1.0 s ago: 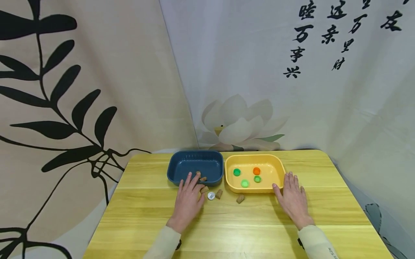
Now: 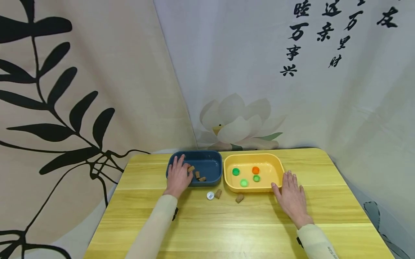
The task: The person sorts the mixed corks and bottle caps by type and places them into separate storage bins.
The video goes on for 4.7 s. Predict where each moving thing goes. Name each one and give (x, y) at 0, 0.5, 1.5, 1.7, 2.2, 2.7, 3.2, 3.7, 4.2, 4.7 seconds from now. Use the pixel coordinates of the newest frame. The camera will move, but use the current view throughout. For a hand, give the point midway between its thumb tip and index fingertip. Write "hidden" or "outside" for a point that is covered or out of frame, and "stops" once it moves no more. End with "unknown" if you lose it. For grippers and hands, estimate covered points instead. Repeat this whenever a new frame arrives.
brown cork: (218, 194) (218, 194) (218, 194) (218, 194) (218, 194) hidden hidden hidden hidden (215, 208)
left hand: (187, 170) (187, 173) (200, 178) (206, 184) (216, 197) (222, 203) (221, 201) (218, 202) (216, 205) (212, 208)

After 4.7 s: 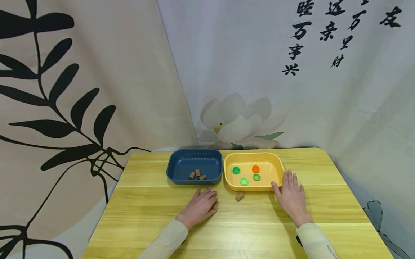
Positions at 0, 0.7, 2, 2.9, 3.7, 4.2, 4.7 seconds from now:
brown cork: (215, 206) (211, 200) (209, 167) (213, 175) stops
left hand: (212, 206) (208, 200) (206, 168) (190, 164) (170, 169) (172, 172) (171, 173)

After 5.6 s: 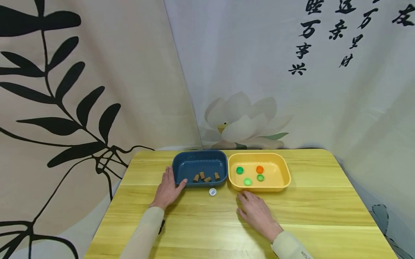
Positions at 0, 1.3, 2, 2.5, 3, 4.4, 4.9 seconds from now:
brown cork: hidden (244, 204) (235, 202) (220, 187) (211, 174) (213, 166) (213, 166)
right hand: (234, 201) (240, 208) (231, 202) (216, 188) (206, 176) (204, 185) (206, 195)

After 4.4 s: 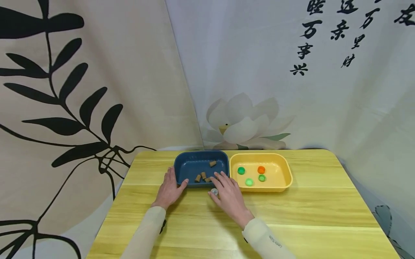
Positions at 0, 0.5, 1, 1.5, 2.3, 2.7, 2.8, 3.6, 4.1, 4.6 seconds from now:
white bottle cap: (214, 191) (214, 191) hidden hidden hidden (229, 203) (229, 203) (231, 204) (244, 202) (264, 188)
right hand: (206, 185) (208, 195) (206, 199) (205, 199) (221, 208) (223, 202) (224, 202) (228, 203) (239, 201) (258, 187)

